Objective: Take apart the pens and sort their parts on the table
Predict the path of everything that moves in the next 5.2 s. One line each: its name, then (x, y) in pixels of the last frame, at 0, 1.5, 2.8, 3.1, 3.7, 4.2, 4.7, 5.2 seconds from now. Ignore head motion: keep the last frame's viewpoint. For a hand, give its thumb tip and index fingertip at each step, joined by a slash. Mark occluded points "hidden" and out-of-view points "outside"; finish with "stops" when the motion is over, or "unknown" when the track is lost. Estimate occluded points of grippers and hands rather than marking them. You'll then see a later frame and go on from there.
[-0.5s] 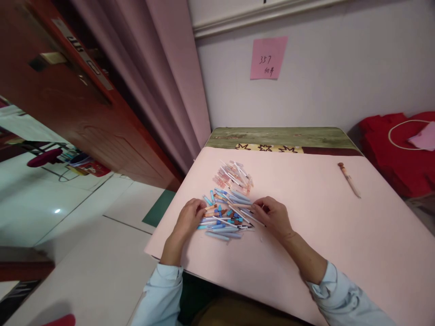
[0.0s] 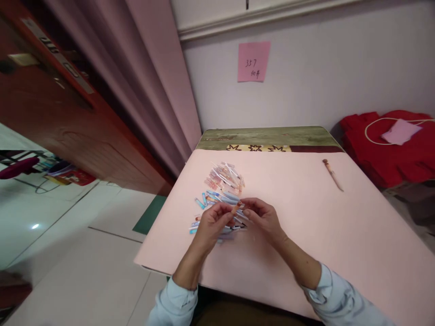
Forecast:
short peach pen grip section: (236, 208) (258, 197) (253, 197) stops
left hand: (235, 212)/(234, 212) (265, 255)/(267, 252) (194, 217)/(196, 217) (194, 215)/(197, 216) (194, 216)/(197, 218) (198, 212)/(201, 216) (217, 210)/(218, 211) (222, 205)/(226, 205)
right hand: (244, 212)/(242, 204) (263, 192)/(261, 193) (260, 194)/(254, 194) stops

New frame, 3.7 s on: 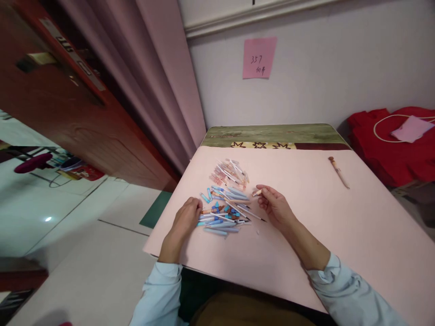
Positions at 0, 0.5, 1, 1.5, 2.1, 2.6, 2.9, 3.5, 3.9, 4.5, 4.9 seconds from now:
left hand: (199, 209)/(201, 211) (202, 206)/(205, 209) (221, 204)/(222, 205) (226, 199)/(230, 199) (227, 202)/(228, 205) (229, 203)/(229, 204) (227, 203)/(228, 203) (246, 185)/(242, 187) (251, 181)/(246, 182) (250, 186)/(250, 185) (236, 184)/(235, 180)
right hand: (263, 189)/(258, 188) (262, 190)/(258, 188) (262, 189)/(258, 188) (262, 189)/(258, 188) (262, 189)/(258, 188) (263, 188)/(258, 188) (263, 188)/(258, 188) (264, 187)/(261, 187) (263, 188)/(260, 189) (255, 195)/(253, 194) (255, 196)/(254, 194)

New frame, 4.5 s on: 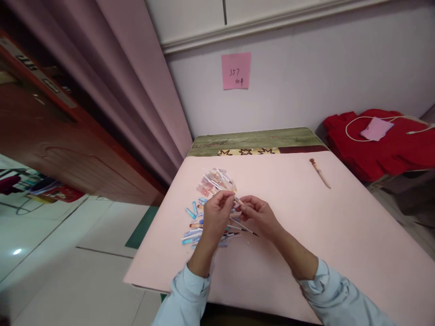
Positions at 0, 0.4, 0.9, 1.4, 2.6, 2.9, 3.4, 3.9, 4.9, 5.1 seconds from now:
short peach pen grip section: (239, 201) (242, 200) (243, 200) (245, 199) (242, 198) (241, 202) (242, 198) (244, 201) (255, 199) (252, 200)
left hand: (235, 197)/(236, 197) (221, 197)/(220, 192) (209, 218)/(211, 218) (203, 225)/(205, 227) (222, 203)/(221, 204) (236, 190)/(234, 186) (232, 194)/(230, 192) (239, 200)/(235, 197) (243, 203)/(237, 201) (242, 204)/(236, 202)

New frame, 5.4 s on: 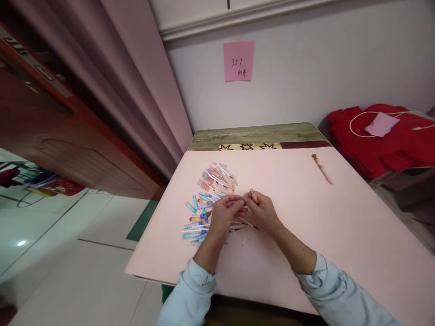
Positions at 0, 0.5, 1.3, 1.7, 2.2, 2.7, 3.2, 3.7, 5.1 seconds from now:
short peach pen grip section: (253, 195) (253, 195) (253, 197) (256, 192) (245, 193) stops
left hand: (245, 201)/(242, 200) (234, 199)/(233, 202) (231, 206)/(233, 205) (247, 199)/(249, 199) (233, 181)/(231, 184) (238, 187)/(237, 188) (238, 190)/(239, 190) (242, 195)/(238, 189) (213, 208)/(216, 211)

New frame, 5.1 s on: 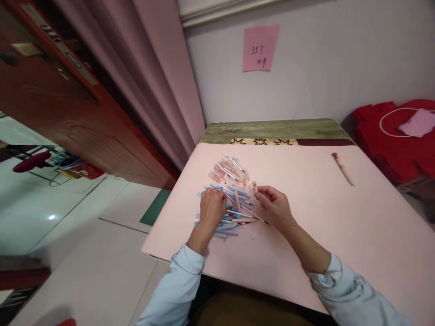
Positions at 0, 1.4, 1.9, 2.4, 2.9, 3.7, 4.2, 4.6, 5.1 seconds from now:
short peach pen grip section: (256, 188) (248, 192) (248, 194) (249, 192) (257, 185) (262, 184) stops
left hand: (224, 199)/(226, 202) (243, 187)/(244, 186) (243, 189)/(250, 183) (242, 190)/(245, 177) (226, 193)/(228, 196) (226, 192)/(227, 194) (198, 194)/(198, 195) (202, 203)/(203, 203) (236, 199)/(234, 204)
right hand: (256, 194)/(255, 192) (253, 197)/(250, 195) (252, 199)/(249, 196) (253, 198)/(250, 195) (259, 190)/(257, 186) (264, 187)/(260, 188) stops

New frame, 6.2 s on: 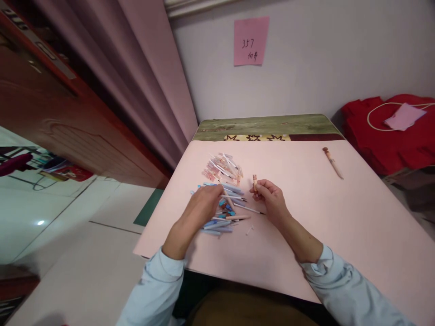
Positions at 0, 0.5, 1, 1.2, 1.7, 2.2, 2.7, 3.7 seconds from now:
short peach pen grip section: (255, 183) (254, 184) (253, 184) (253, 184) (253, 184) (243, 190) (240, 199) (243, 195)
white ink refill: hidden (210, 182) (215, 185) (216, 185) (224, 192) (227, 192) (228, 193) hidden
left hand: (220, 198)/(223, 200) (202, 176)/(204, 177) (207, 175)/(210, 178) (210, 176)/(212, 179) (217, 180)/(221, 184) (220, 181)/(224, 185) (219, 181)/(224, 185) (228, 196)/(231, 194)
right hand: (256, 185)/(255, 188) (255, 185)/(254, 188) (254, 185)/(253, 189) (254, 185)/(253, 188) (254, 185)/(253, 188) (245, 195)/(245, 197) (240, 201)/(240, 205) (246, 196)/(242, 199)

